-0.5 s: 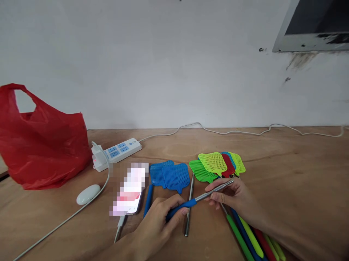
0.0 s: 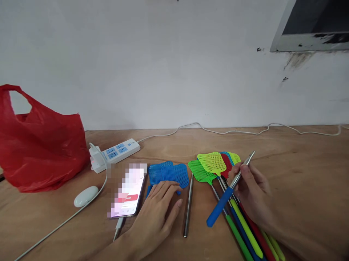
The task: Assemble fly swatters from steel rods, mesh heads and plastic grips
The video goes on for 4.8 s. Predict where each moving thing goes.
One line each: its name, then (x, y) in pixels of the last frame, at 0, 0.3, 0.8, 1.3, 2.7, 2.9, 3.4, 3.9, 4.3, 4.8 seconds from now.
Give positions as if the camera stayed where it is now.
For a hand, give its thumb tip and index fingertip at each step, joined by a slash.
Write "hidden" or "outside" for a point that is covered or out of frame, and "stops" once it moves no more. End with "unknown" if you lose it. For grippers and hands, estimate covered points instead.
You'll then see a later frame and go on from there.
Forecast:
steel rod: (242, 170) (235, 179) (246, 174) (236, 171) (233, 168) (226, 167) (212, 193) (211, 201) stops
blue plastic grip: (219, 207) (215, 211) (226, 207) (224, 206) (223, 204) (221, 205) (262, 227) (264, 230) (264, 229) (265, 234)
blue mesh swatter head: (175, 175) (176, 180) (178, 187) (178, 188) (176, 184) (177, 186) (172, 178) stops
left hand: (179, 201)/(184, 196) (177, 200)/(181, 188) (174, 197)/(180, 189) (175, 207)/(175, 187) (177, 207)/(172, 170) (176, 200)/(172, 173) (170, 176)/(166, 169) (168, 176)/(167, 174) stops
right hand: (240, 167)/(233, 175) (230, 178)/(228, 185) (242, 175)/(234, 181) (229, 180)/(221, 185) (227, 176)/(219, 179) (223, 171)/(213, 168) (210, 192)/(199, 185) (211, 205)/(202, 194) (211, 206)/(201, 196) (210, 206)/(207, 196)

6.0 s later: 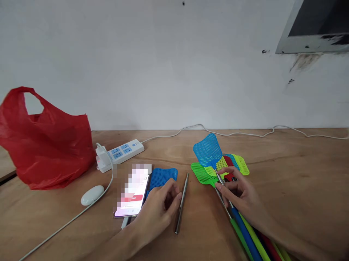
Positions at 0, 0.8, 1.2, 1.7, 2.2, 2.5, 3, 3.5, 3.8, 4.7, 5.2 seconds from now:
blue plastic grip: (245, 233) (235, 237) (236, 237) (226, 235) stops
blue mesh swatter head: (208, 151) (210, 156) (208, 161) (212, 162) stops
steel rod: (182, 202) (184, 203) (185, 206) (190, 209) (189, 210) (189, 210) (189, 210) (189, 210) (189, 210) (190, 210) (192, 211)
blue plastic grip: (148, 224) (148, 224) (148, 224) (148, 224) (149, 229) (150, 232) (151, 236) (171, 229) (177, 233) (179, 230) (179, 232)
left hand: (183, 195)/(179, 202) (184, 205)/(178, 213) (184, 210)/(178, 218) (193, 212)/(184, 224) (177, 192)/(168, 208) (186, 199)/(175, 219) (174, 193)/(167, 205) (174, 193)/(165, 207) (179, 214)/(170, 222) (191, 230)/(194, 220) (186, 226)/(198, 210)
right hand: (216, 182)/(217, 178) (218, 190)/(214, 191) (218, 189)/(213, 188) (218, 189)/(212, 188) (219, 190)/(212, 187) (218, 190)/(212, 189) (219, 192)/(211, 191) stops

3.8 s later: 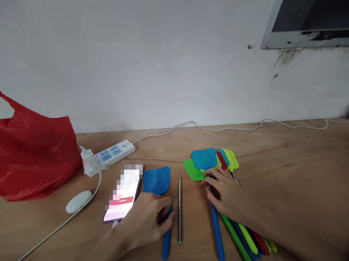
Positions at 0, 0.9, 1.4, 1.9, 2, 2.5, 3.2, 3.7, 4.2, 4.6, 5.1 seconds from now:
steel rod: (180, 207) (181, 207) (183, 208) (200, 206) (201, 206) (212, 211) (210, 191) (211, 190) (207, 182) (206, 183) (212, 181)
blue plastic grip: (167, 232) (169, 228) (169, 230) (170, 232) (170, 231) (170, 230) (171, 226) (172, 221) (171, 216) (171, 216) (190, 220)
left hand: (171, 212)/(162, 222) (183, 227)/(186, 217) (178, 224)/(189, 207) (176, 232)/(165, 234) (175, 232)/(165, 235) (176, 229)/(168, 232) (179, 225)/(169, 230) (181, 222)/(172, 227) (180, 217)/(173, 220) (181, 214)/(174, 218) (175, 199)/(173, 205)
right hand: (209, 186)/(202, 187) (209, 187)/(202, 188) (208, 186)/(202, 188) (207, 198)/(193, 197) (204, 203)/(195, 203) (209, 201)/(203, 196) (205, 185)/(205, 178) (213, 165)/(212, 177) (215, 165)/(213, 174) (213, 171)/(208, 178) (212, 170)/(208, 181)

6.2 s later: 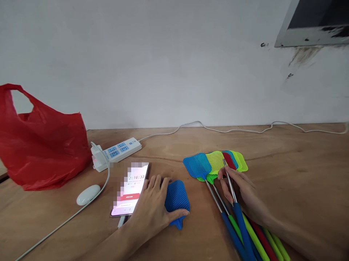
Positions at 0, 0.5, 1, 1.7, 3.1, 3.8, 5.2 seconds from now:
steel rod: (230, 182) (230, 183) (229, 183) (231, 183) (219, 203) (224, 211) (198, 193)
blue plastic grip: (244, 233) (245, 234) (245, 233) (262, 233) (269, 232) (272, 234) (173, 231)
blue mesh swatter head: (174, 200) (174, 201) (176, 200) (182, 201) (178, 187) (181, 187) (220, 161)
left hand: (188, 211)/(173, 185) (184, 230)/(170, 189) (186, 233)/(172, 189) (184, 215)/(177, 181) (176, 182)/(175, 182) (175, 186)/(174, 182) (194, 209)/(189, 223)
right hand: (224, 165)/(219, 178) (223, 166)/(217, 176) (222, 167)/(218, 180) (222, 167)/(218, 185) (212, 200)/(203, 202) (209, 205)/(207, 219) (209, 194)/(199, 191)

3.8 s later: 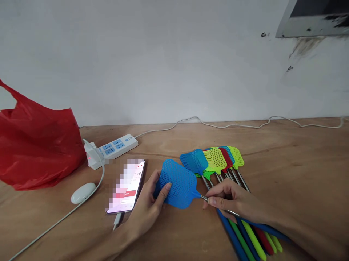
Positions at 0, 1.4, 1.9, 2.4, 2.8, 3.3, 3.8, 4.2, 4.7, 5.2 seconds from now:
steel rod: (219, 206) (194, 189) (196, 198) (195, 201) (197, 195) (197, 195) (198, 194) (194, 194) stops
blue plastic grip: (266, 228) (169, 227) (174, 214) (177, 215) hidden hidden hidden (162, 214) (160, 213) (169, 210)
blue mesh swatter head: (177, 184) (216, 157) (228, 175) (232, 177) (231, 172) (228, 169) (230, 168) (230, 170) (236, 169) (227, 170)
left hand: (171, 183)/(170, 179) (190, 205)/(184, 218) (187, 208)/(183, 216) (188, 211)/(181, 218) (186, 207)/(180, 210) (184, 204)/(178, 210) (182, 206)/(175, 215) (178, 208)/(173, 222) (172, 211)/(169, 224) (176, 210)/(173, 223)
right hand: (205, 201)/(203, 214) (204, 190)/(195, 187) (209, 193)/(201, 192) (202, 195)/(206, 195) (205, 190)/(210, 194) (207, 189)/(213, 193) (212, 186)/(218, 193) (225, 166)/(219, 150) (230, 166)/(230, 173) (223, 169)/(228, 177)

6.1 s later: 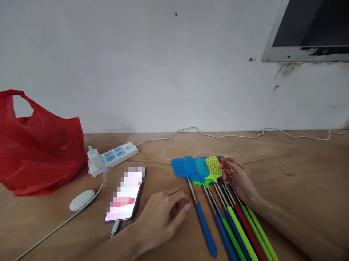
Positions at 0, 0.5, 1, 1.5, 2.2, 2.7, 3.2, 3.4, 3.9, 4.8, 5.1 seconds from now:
steel rod: (193, 191) (195, 192) (206, 197) (206, 198) (201, 201) stops
blue plastic grip: (206, 230) (209, 228) (221, 238) stops
blue mesh swatter head: (184, 167) (184, 165) (194, 169) (194, 169) (187, 172) stops
yellow fly swatter: (244, 202) (244, 202) (244, 202) (244, 202) (244, 200) (256, 185) (232, 192) (216, 196) (200, 189) (185, 196) (187, 204)
left hand: (186, 203)/(183, 212) (177, 206)/(179, 212) (177, 208)/(179, 213) (177, 208)/(178, 213) (177, 208)/(179, 213) (177, 208)/(178, 213) (177, 209)/(179, 213) (177, 209)/(178, 213) (185, 205)/(183, 216) (178, 206)/(173, 215) (180, 213)/(174, 220)
right hand: (224, 161)/(221, 162) (201, 207)/(193, 197) (203, 200)/(209, 206) (205, 196)/(211, 209) (239, 184)/(236, 179) (250, 173)/(246, 169) (213, 173)/(219, 167) (207, 175)/(208, 170) (204, 182)/(203, 184) (210, 187)/(200, 172) (203, 197)/(195, 196)

